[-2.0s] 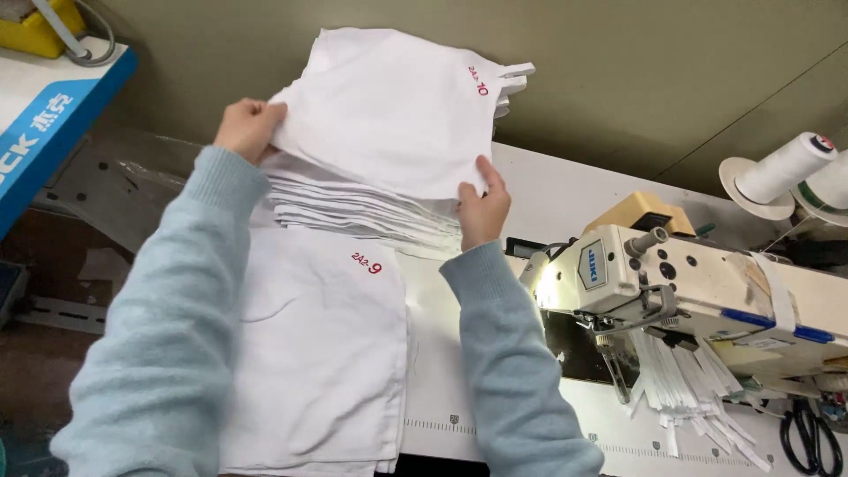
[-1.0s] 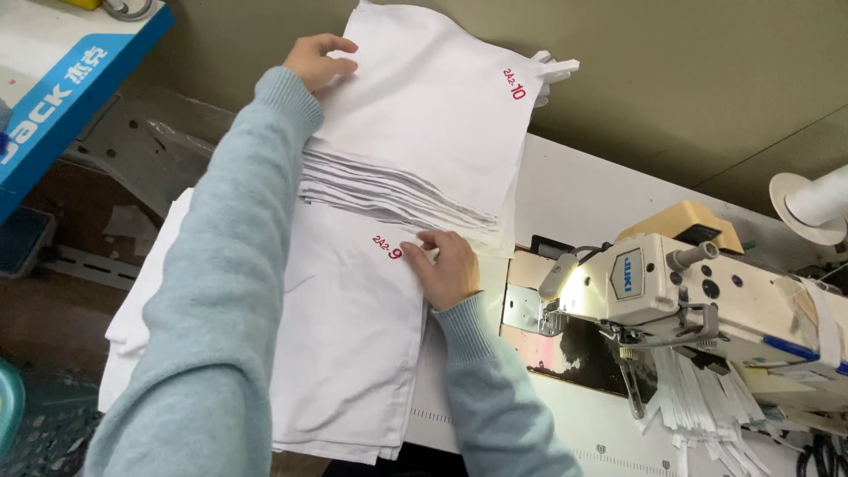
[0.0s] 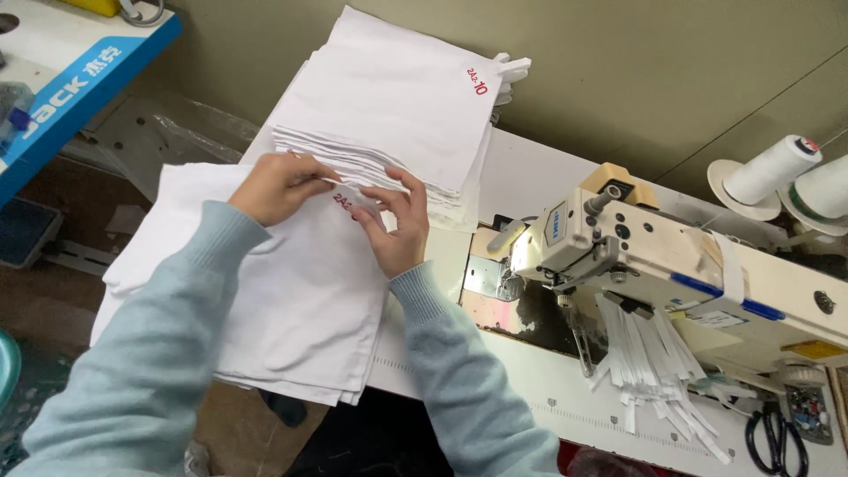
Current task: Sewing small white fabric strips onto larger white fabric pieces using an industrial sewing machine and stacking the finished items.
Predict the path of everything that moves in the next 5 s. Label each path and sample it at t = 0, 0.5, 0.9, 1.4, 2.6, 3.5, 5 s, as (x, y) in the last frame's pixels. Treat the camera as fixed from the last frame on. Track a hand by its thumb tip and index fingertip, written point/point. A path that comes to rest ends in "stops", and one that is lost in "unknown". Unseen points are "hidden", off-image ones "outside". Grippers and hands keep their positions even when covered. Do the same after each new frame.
white cloth marked 2A2-9: (294, 285) (356, 285) (392, 277) (412, 260) (527, 316) stops
small white fabric strip: hidden hidden hidden hidden (663, 348) (568, 381) (555, 413)
left hand: (333, 185)/(336, 180) (472, 278)/(460, 271) (496, 281)/(485, 272) (506, 267)/(495, 265) (557, 393)/(563, 386) (561, 372)/(548, 313) (553, 389)/(537, 312)
right hand: (357, 203)/(364, 191) (471, 326)/(481, 309) (480, 327)/(498, 305) (481, 317)/(502, 299) (646, 327)/(654, 332) (571, 392)/(563, 404) (573, 394)/(570, 398)

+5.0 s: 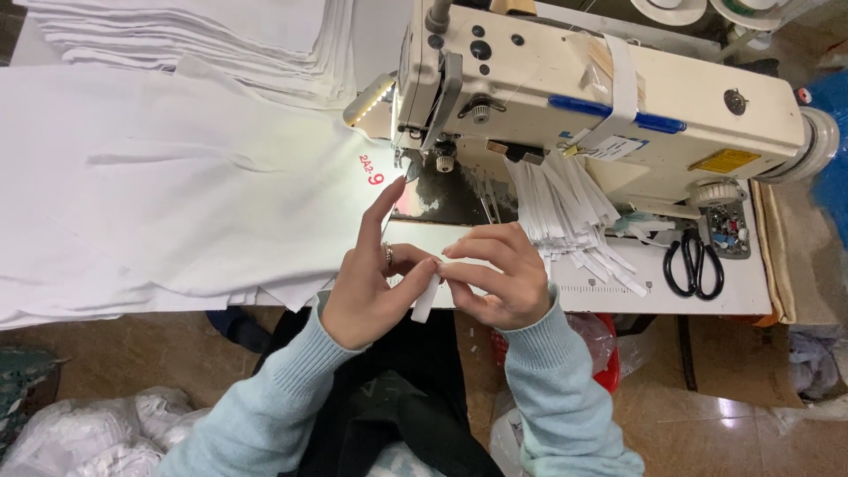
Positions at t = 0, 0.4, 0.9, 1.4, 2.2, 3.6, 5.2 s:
white cloth marked 2A2-9: (232, 179) (232, 179) (225, 177) (218, 162) (229, 154) (220, 162) outside
small white fabric strip: (428, 291) (428, 262) (424, 192) (402, 177) (407, 169) (413, 161) outside
left hand: (425, 266)/(394, 183) (422, 234)/(394, 186) (390, 183)/(393, 173) (388, 210)/(394, 187) (383, 193)/(395, 171) (380, 192)/(389, 173) outside
right hand: (446, 267)/(442, 272) (433, 242)/(433, 228) (427, 189)/(426, 186) (403, 190)/(404, 183) (412, 193)/(405, 175) (430, 173)/(420, 172) outside

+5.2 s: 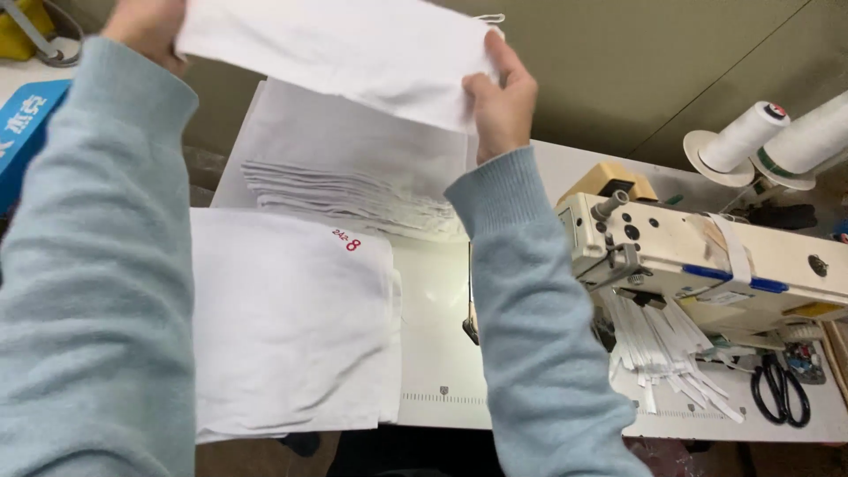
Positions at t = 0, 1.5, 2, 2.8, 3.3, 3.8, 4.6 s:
white cloth marked 2A2-9: (338, 56) (367, 143) stops
white cloth marked 2A2-8: (278, 325) (291, 324) (373, 350) (391, 315) (409, 312) (419, 314) (419, 314)
small white fabric strip: (489, 19) (473, 60) hidden hidden hidden hidden hidden
small white fabric strip: hidden hidden hidden hidden (651, 320) (605, 410) (573, 387)
left hand: (218, 44)/(231, 2) (309, 246)/(308, 210) (423, 250)/(417, 228) (498, 310)/(500, 280) (477, 380)/(486, 355) (583, 372)/(590, 353) (568, 372)/(540, 348)
right hand: (467, 84)/(492, 40) (352, 245)/(369, 243) (471, 313)/(486, 314) (508, 324)/(515, 301) (644, 308)/(659, 304) (599, 386)/(611, 382) (572, 394)/(571, 400)

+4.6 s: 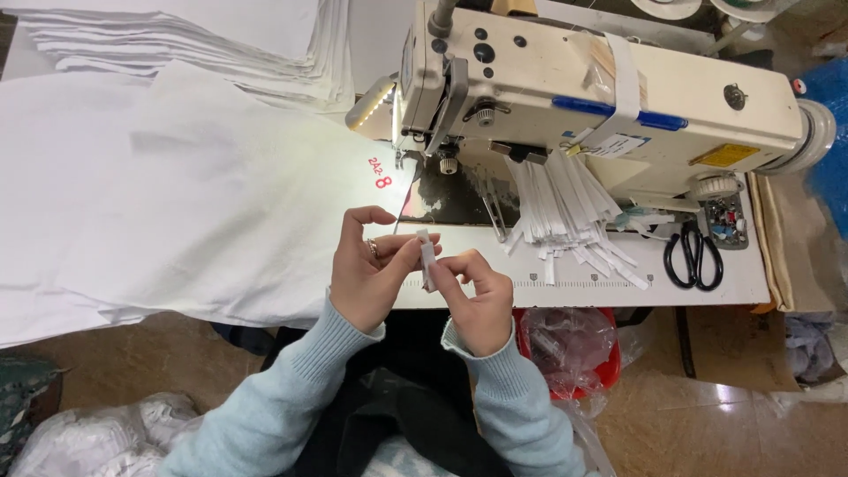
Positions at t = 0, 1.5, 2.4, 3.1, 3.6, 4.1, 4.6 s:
white cloth marked 2A2-8: (238, 192) (238, 192) (238, 192) (218, 193) (232, 182) stops
small white fabric strip: (428, 260) (428, 312) (432, 246) (400, 191) (401, 172) (403, 164) (407, 158)
left hand: (420, 244)/(393, 220) (422, 278)/(409, 247) (404, 218)/(404, 209) (386, 224)/(398, 201) (382, 204)/(395, 177) (382, 199)/(396, 171) (382, 195)/(394, 171)
right hand: (427, 267)/(427, 274) (449, 305)/(435, 284) (426, 230)/(428, 228) (403, 194)/(404, 189) (414, 197)/(405, 182) (414, 190)/(405, 174) (435, 158)/(413, 160)

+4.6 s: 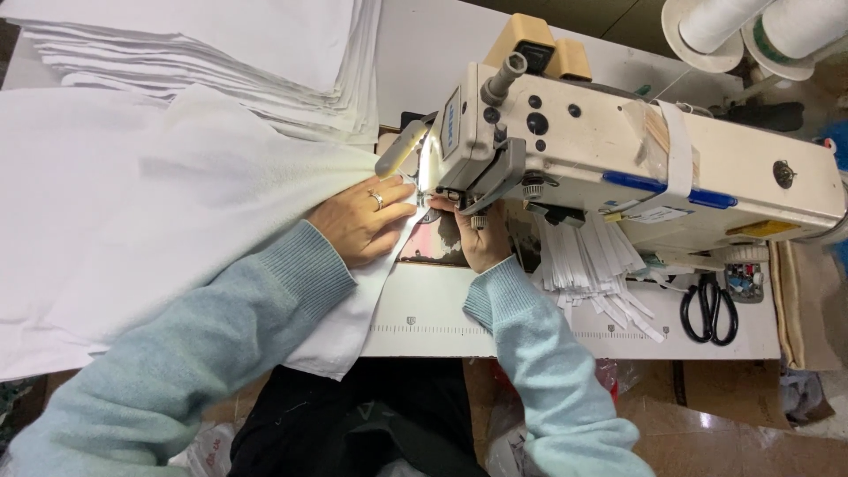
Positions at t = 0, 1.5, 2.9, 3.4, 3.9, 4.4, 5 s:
white cloth marked 2A2-8: (245, 215) (263, 247) outside outside stops
white cloth marked 2A2-7: (53, 205) (53, 205) (53, 205) (57, 231) (43, 271) (200, 294) (232, 254)
small white fabric strip: (432, 203) (429, 197) outside outside outside hidden hidden
left hand: (400, 233)/(414, 209) (159, 228)/(101, 202) outside (137, 89)/(130, 72) (102, 142)/(98, 107) (301, 194)/(313, 162) (402, 233)/(409, 200)
right hand: (460, 203)/(437, 202) (370, 349)/(362, 325) (309, 41)/(338, 19) (238, 140)/(265, 141) (168, 159)/(161, 158) (381, 275)/(385, 257) (397, 263)/(416, 234)

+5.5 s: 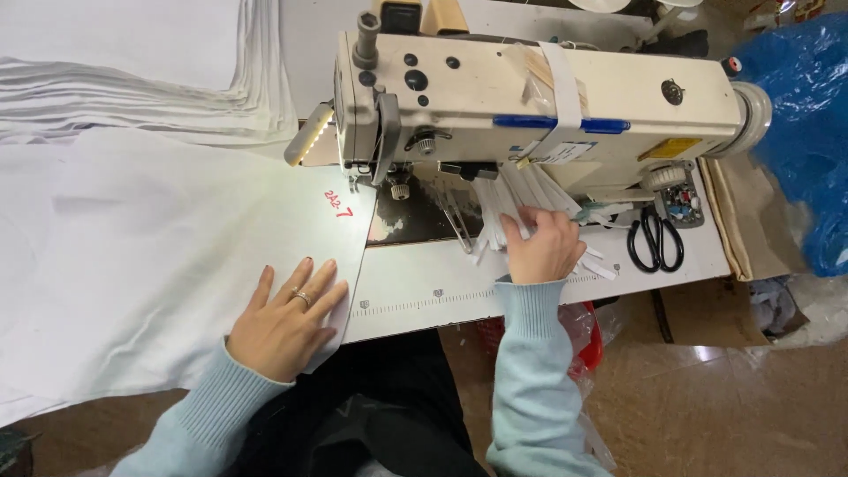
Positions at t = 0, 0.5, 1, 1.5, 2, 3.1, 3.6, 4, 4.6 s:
small white fabric strip: (517, 219) (426, 231) (384, 309) (384, 301) (386, 304) (385, 348) (384, 289) (386, 223) (359, 211)
left hand: (333, 331)/(347, 283) (407, 271)/(387, 274) (368, 268)/(340, 268) (375, 286)/(332, 283) (378, 297)/(335, 289) (378, 307)/(346, 284) (368, 272)/(331, 289) (354, 219)/(354, 212) (346, 238)/(353, 220)
right hand: (499, 216)/(520, 215) (451, 256)/(454, 260) (389, 350)/(407, 345) (380, 301)/(417, 268) (381, 302)/(416, 270) (407, 330)/(385, 324) (381, 275)/(379, 270) (387, 224)/(385, 220) (366, 218)/(362, 212)

